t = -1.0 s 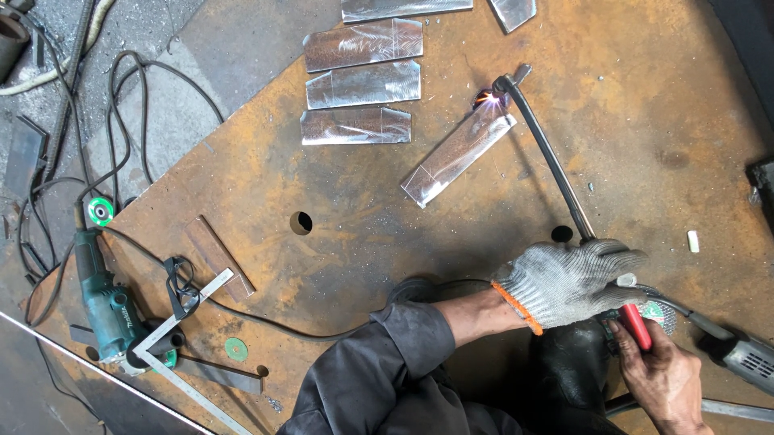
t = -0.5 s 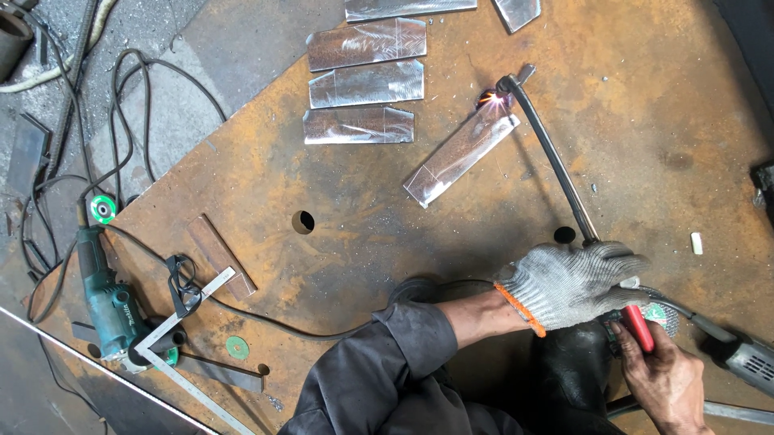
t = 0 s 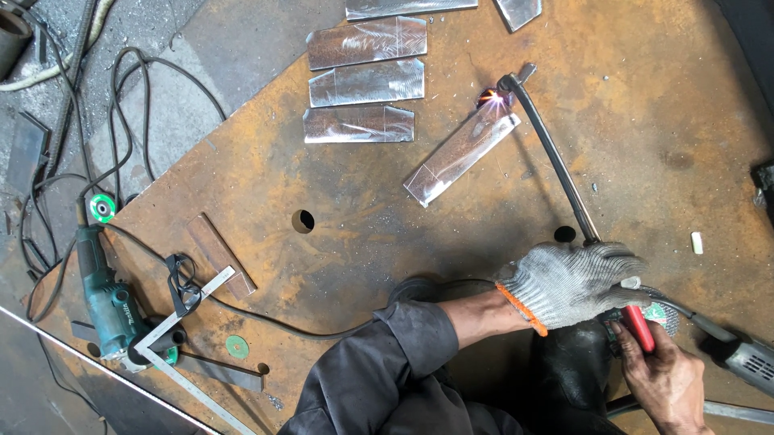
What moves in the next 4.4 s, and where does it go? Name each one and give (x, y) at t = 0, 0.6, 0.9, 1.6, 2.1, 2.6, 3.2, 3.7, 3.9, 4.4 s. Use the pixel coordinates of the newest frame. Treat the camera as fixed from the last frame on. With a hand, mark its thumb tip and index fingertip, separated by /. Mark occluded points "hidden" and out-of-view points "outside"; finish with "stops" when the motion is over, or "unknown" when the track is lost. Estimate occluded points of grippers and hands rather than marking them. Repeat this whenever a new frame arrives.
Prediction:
left hand: (616, 303)/(622, 275) (518, 271)/(522, 252) (516, 278)/(518, 258) (636, 306)/(620, 274) (637, 305)/(617, 275) (639, 308)/(614, 275) (638, 308)/(613, 276) (628, 307)/(614, 273) (641, 311)/(612, 279) (639, 309)/(610, 277)

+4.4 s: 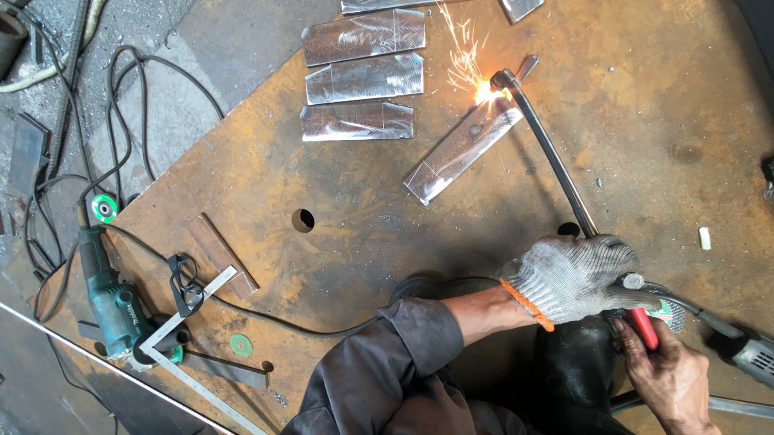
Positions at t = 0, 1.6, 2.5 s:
gas cutting torch with red handle: (582, 213) (697, 183) (596, 214)
flat shiny steel plate: (463, 150) (548, 226) (454, 114)
left hand: (647, 305)/(618, 272) (539, 230)/(559, 210) (466, 138)/(428, 127)
right hand: (620, 330)/(638, 323) (663, 326)/(669, 325) (629, 330)/(643, 321)

